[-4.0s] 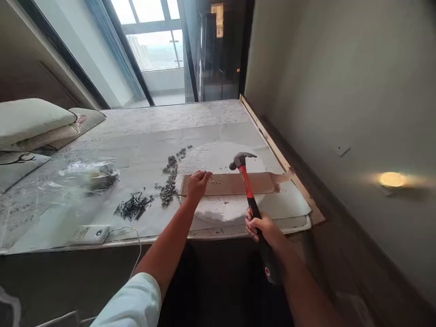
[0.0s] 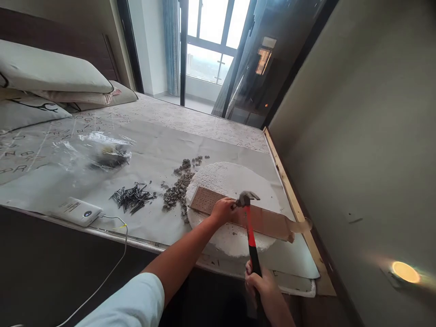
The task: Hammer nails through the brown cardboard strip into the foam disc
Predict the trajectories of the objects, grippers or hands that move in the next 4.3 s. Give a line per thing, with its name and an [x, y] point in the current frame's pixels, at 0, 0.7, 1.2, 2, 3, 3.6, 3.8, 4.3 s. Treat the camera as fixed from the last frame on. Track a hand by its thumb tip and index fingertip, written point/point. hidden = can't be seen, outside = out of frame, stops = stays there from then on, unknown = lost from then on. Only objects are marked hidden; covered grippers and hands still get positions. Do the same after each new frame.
red and black claw hammer: [252, 246] [255, 243] [264, 245] [266, 239] [268, 250] [265, 253] [266, 253] [267, 248]
left hand: [235, 208]/[238, 209] [214, 183]/[220, 179] [181, 190]/[183, 188] [166, 206]/[168, 206] [188, 228]/[188, 210] [198, 214]/[198, 204] [188, 212]/[193, 207] [193, 213]/[195, 215]
right hand: [248, 275]/[251, 274] [252, 273]/[251, 268] [256, 274]/[257, 270] [259, 265]/[259, 261] [258, 275]/[265, 279] [257, 277]/[263, 282] [257, 276]/[263, 281] [259, 271]/[264, 273]

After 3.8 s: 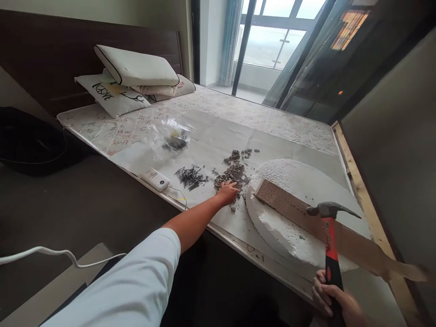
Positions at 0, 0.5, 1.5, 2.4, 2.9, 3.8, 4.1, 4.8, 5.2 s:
red and black claw hammer: [332, 262] [333, 257] [355, 254] [369, 255] [363, 252] [371, 253] [360, 249] [354, 245] [338, 243]
left hand: [235, 195]/[239, 192] [240, 197]/[240, 200] [299, 191]/[299, 190] [320, 196]/[315, 199] [320, 196]/[314, 200] [312, 200]/[307, 202] [312, 200]/[307, 204] stops
right hand: [317, 280]/[322, 287] [319, 276]/[324, 280] [340, 275]/[338, 267] [355, 282]/[350, 272] [347, 277]/[343, 269] [348, 274]/[345, 268] [340, 270]/[339, 265] [329, 264]/[332, 264] [324, 261]/[328, 264]

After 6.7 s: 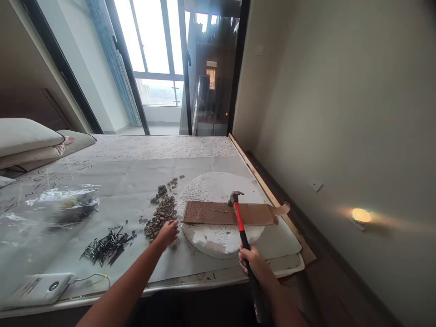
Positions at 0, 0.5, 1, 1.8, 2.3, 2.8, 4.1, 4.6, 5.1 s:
red and black claw hammer: [243, 233] [240, 230] [246, 225] [232, 217] [234, 222] stops
white foam disc: [221, 213] [222, 211] [213, 216] stops
brown cardboard strip: [229, 213] [230, 212] [222, 217] stops
left hand: [178, 219]/[176, 221] [182, 215]/[183, 218] [170, 228]/[172, 230] [200, 225]/[204, 225] [206, 232]/[215, 221] [219, 275]/[222, 250] [209, 246]/[215, 235] [210, 241]/[215, 232] [210, 240]/[215, 231]
right hand: [239, 252]/[242, 253] [236, 245]/[239, 245] [243, 234]/[242, 235] [230, 222]/[236, 218] [201, 227]/[201, 215] [213, 236]/[209, 225] [223, 218]/[224, 219] [223, 220]/[223, 221] [219, 216]/[222, 215]

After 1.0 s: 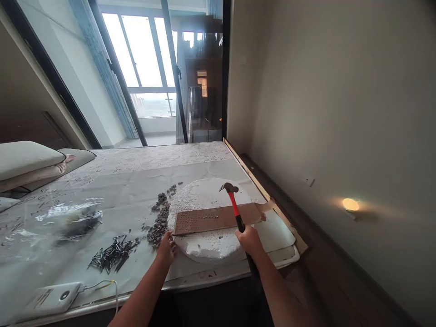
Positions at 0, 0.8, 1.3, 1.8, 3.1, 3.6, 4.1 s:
red and black claw hammer: [240, 223] [228, 217] [230, 221] stops
left hand: [171, 233]/[173, 235] [198, 226]/[202, 226] [203, 231]/[212, 221] [216, 268]/[218, 246] [208, 245]/[212, 235] [208, 241]/[213, 232] [208, 239]/[213, 231]
right hand: [237, 231]/[237, 232] [227, 222]/[231, 218] [198, 227]/[198, 217] [210, 234]/[206, 225] [220, 219]/[221, 219] [220, 221]/[220, 222] [216, 217]/[219, 216]

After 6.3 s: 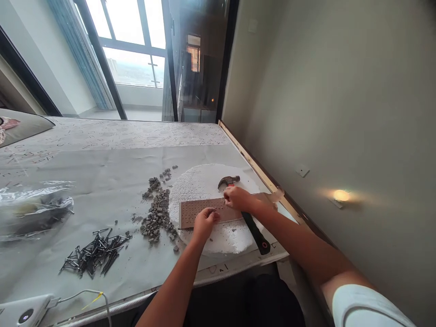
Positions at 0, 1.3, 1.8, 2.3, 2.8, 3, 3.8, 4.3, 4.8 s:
small handful of dark nails: [214, 212] [210, 247] [213, 245] [213, 214] [211, 214] [211, 214] [209, 213] [209, 215] [206, 217]
left hand: [216, 213]/[217, 211] [218, 250]/[215, 246] [221, 245]/[218, 242] [215, 211]/[213, 211] [212, 214]/[210, 212] [212, 214]/[210, 212] [212, 214]/[211, 211] [213, 215]/[213, 211] [209, 214]/[209, 213]
right hand: [227, 200]/[225, 201] [248, 227]/[243, 225] [247, 231]/[243, 231] [227, 214]/[226, 211] [222, 217]/[220, 210] [221, 219]/[219, 212] [225, 208]/[223, 207] [213, 209]/[212, 211] [224, 208]/[224, 210]

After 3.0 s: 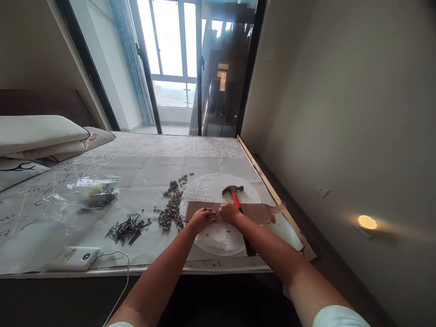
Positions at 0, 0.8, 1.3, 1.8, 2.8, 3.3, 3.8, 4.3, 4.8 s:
right hand: [220, 218]/[220, 212] [224, 209]/[224, 208] [212, 207]/[212, 209] [224, 209]/[224, 212] [225, 204]/[221, 205] [212, 212]/[211, 213] [218, 215]/[218, 209] [217, 215]/[216, 209] [216, 211]/[216, 206]

